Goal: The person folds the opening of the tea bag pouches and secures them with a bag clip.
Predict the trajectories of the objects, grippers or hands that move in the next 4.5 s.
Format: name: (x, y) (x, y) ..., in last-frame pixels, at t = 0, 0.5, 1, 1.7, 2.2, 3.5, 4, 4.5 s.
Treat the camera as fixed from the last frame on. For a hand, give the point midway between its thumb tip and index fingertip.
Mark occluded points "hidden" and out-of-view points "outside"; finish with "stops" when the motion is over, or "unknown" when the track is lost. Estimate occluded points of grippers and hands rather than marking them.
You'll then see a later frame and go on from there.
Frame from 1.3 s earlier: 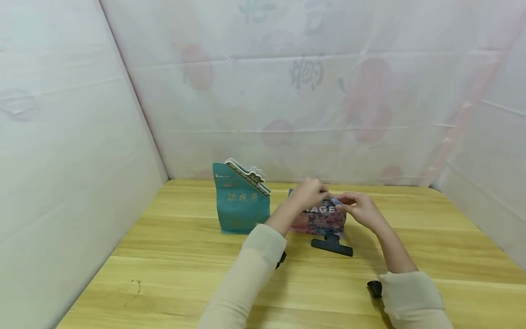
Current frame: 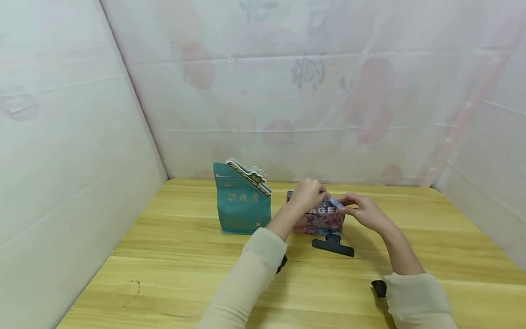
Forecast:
pink and blue patterned tea pouch: (316, 215) (313, 214) (306, 214) stops
left hand: (339, 198) (335, 197) (329, 199) (329, 199) (330, 200) (326, 201) stops
right hand: (347, 207) (342, 207) (335, 206) stops

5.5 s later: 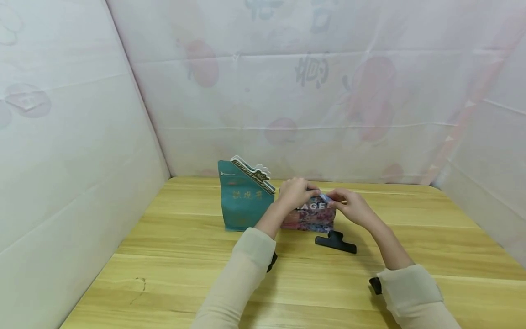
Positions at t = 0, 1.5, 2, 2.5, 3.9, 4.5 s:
black bag clip: (335, 242) (336, 243) (337, 241) (341, 234) (351, 199) (346, 184)
right hand: (337, 201) (342, 240) (342, 236) (346, 231) (364, 192) (362, 179)

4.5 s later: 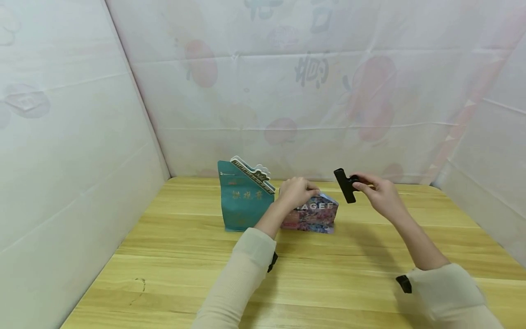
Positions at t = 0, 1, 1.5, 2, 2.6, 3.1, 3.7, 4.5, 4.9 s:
black bag clip: (346, 185) (337, 184) (335, 185) (333, 187) (332, 189) (332, 190) (327, 193) (325, 194) (330, 194)
left hand: (329, 192) (330, 192) (329, 192) (329, 193) (330, 193) (329, 194) (329, 195) (313, 201) (318, 201)
right hand: (362, 179) (353, 178) (354, 179) (351, 182) (350, 185) (348, 186) (344, 188) (342, 190) (347, 189)

